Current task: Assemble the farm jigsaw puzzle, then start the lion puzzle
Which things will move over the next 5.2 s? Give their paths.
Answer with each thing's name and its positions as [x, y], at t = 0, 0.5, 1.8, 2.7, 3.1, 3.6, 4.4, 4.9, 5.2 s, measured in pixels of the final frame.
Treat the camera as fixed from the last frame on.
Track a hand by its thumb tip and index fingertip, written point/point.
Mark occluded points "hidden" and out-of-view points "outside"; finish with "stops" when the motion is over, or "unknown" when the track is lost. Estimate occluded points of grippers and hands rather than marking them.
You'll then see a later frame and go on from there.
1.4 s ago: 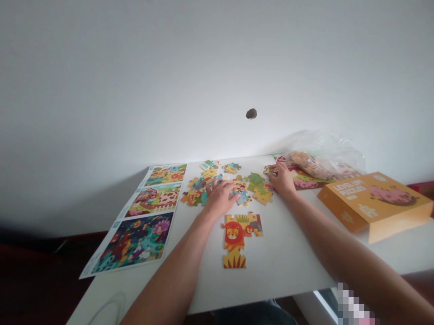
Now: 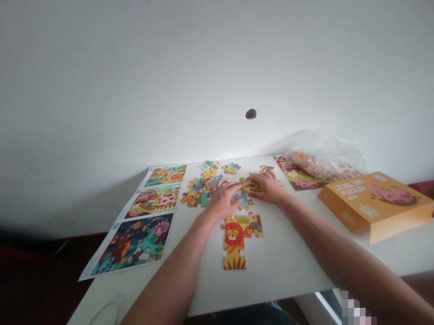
orange and yellow lion-body corner piece: hidden hidden hidden [230, 179] [238, 177] [253, 190] [243, 184] [243, 184] [246, 193]
yellow puzzle piece: hidden hidden [254, 194] hidden hidden [264, 199] stops
left hand: [240, 200]/[243, 186] [241, 196]/[238, 195] [235, 191]/[234, 186] [224, 179]/[224, 176] [233, 181]/[230, 181] [245, 212]/[247, 213] [235, 184]/[235, 182] [235, 185]/[236, 178] [236, 190]/[241, 184]
right hand: [249, 194]/[246, 179] [258, 193]/[257, 176] [256, 204]/[250, 185] [245, 196]/[242, 187] [245, 187]/[245, 187] [257, 186]/[256, 188] [252, 188]/[255, 191] [252, 188]/[255, 190] [253, 193]/[256, 192]

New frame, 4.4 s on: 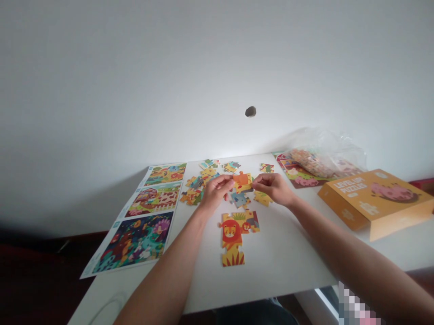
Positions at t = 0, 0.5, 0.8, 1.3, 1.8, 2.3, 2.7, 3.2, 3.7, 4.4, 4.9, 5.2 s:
orange and yellow lion-body corner piece: [243, 182] [243, 183] [245, 191] [254, 232] [253, 246] [252, 246] [252, 246] [252, 246] [252, 246] [250, 245] [250, 245] [255, 251]
left hand: [235, 182]/[235, 181] [234, 184]/[236, 176] [236, 188]/[241, 182] [244, 198]/[249, 191] [242, 215]/[234, 224] [243, 221]/[235, 227] [244, 225]/[233, 231] [239, 231]/[230, 235] [238, 235]/[233, 237] [236, 231]/[229, 234] [235, 205]/[228, 209] [240, 211]/[235, 214]
right hand: [252, 186]/[254, 189] [252, 186]/[254, 188] [252, 192]/[256, 190] [257, 223]/[261, 223] [260, 239]/[273, 234] [257, 240]/[270, 234] [258, 239]/[269, 235] [259, 240]/[271, 235] [259, 239]/[271, 235] [257, 239]/[267, 235] [256, 246]/[268, 237] [257, 246]/[270, 236]

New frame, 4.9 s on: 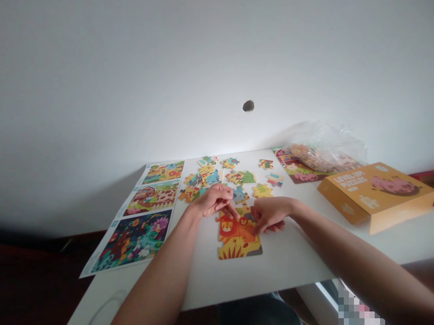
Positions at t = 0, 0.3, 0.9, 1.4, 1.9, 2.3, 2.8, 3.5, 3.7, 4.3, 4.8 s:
orange and yellow lion-body corner piece: [250, 241] [254, 246] stops
yellow puzzle piece: [262, 190] [262, 190] [259, 189] [257, 188] [256, 186] [254, 187] [251, 186] [251, 186] [251, 186] [251, 186] [249, 191]
left hand: [234, 201]/[227, 205] [239, 208]/[234, 211] [238, 192]/[234, 198] [239, 194]/[238, 184] [240, 196]/[236, 183] [234, 194]/[237, 184] [235, 192]/[240, 186] [238, 193]/[245, 188] [243, 199]/[252, 194] [229, 184]/[219, 176] [227, 182]/[213, 174]
right hand: [255, 242]/[267, 233] [256, 242]/[270, 232] [252, 198]/[264, 202] [257, 182]/[259, 181] [253, 186]/[253, 178] [257, 193]/[249, 184] [259, 178]/[254, 173] [268, 170]/[266, 166] [266, 171]/[266, 167] [262, 178]/[262, 175] [251, 191]/[248, 183]

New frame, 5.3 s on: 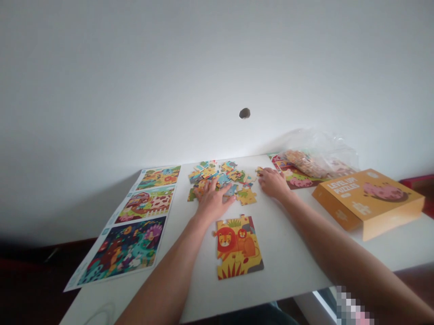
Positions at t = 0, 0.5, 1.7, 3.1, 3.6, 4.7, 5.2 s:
green tree puzzle piece: hidden hidden [228, 195] [238, 196] [240, 197] [240, 199] [240, 205]
left hand: [235, 198]/[231, 185] [230, 191]/[229, 180] [217, 192]/[215, 182] [233, 201]/[235, 192] [237, 206]/[235, 192] [224, 196]/[232, 190] [232, 197]/[233, 195]
right hand: [261, 179]/[260, 175] [261, 178]/[268, 175] [251, 186]/[244, 178] [246, 202]/[246, 188] [250, 204]/[244, 191] [248, 207]/[244, 192] [247, 199]/[246, 195]

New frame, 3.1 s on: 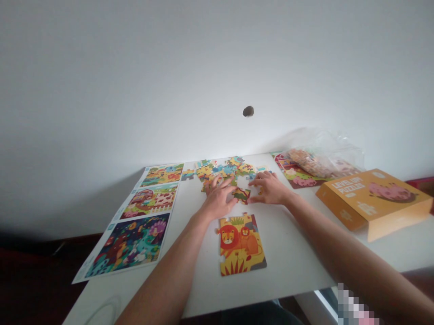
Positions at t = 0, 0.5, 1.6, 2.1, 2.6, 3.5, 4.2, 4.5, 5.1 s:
green tree puzzle piece: [241, 194] [243, 195] [242, 197] [243, 203] stops
left hand: [236, 198]/[238, 190] [240, 204]/[238, 190] [227, 194]/[235, 189] [234, 195]/[236, 193] [235, 196]/[236, 195] [245, 225]/[244, 197] [246, 225]/[241, 195] [246, 224]/[243, 198] [246, 224]/[244, 199]
right hand: [249, 200]/[249, 186] [253, 203]/[246, 189] [251, 205]/[247, 190] [249, 198]/[249, 193] [249, 198]/[249, 194] [253, 215]/[248, 196] [253, 211]/[248, 196] [253, 213]/[247, 197] [255, 215]/[248, 198]

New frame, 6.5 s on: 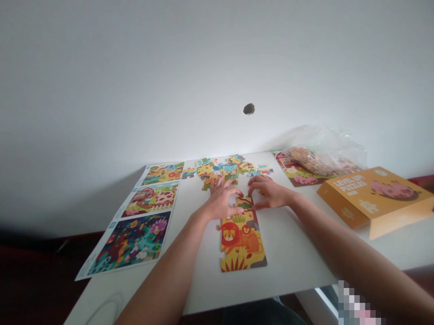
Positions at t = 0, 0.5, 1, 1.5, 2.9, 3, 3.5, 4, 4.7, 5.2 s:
orange and maroon puzzle piece: hidden hidden hidden hidden [216, 182] [216, 182] [241, 184] [242, 182] [241, 182] [239, 186]
right hand: [253, 210]/[249, 197] [254, 211]/[249, 197] [254, 211]/[249, 198] [254, 211]/[250, 198] [264, 193]/[264, 183] [263, 190]/[261, 180] [245, 185]/[246, 190] [248, 180]/[258, 188] [250, 178]/[254, 188] [244, 188]/[251, 191]

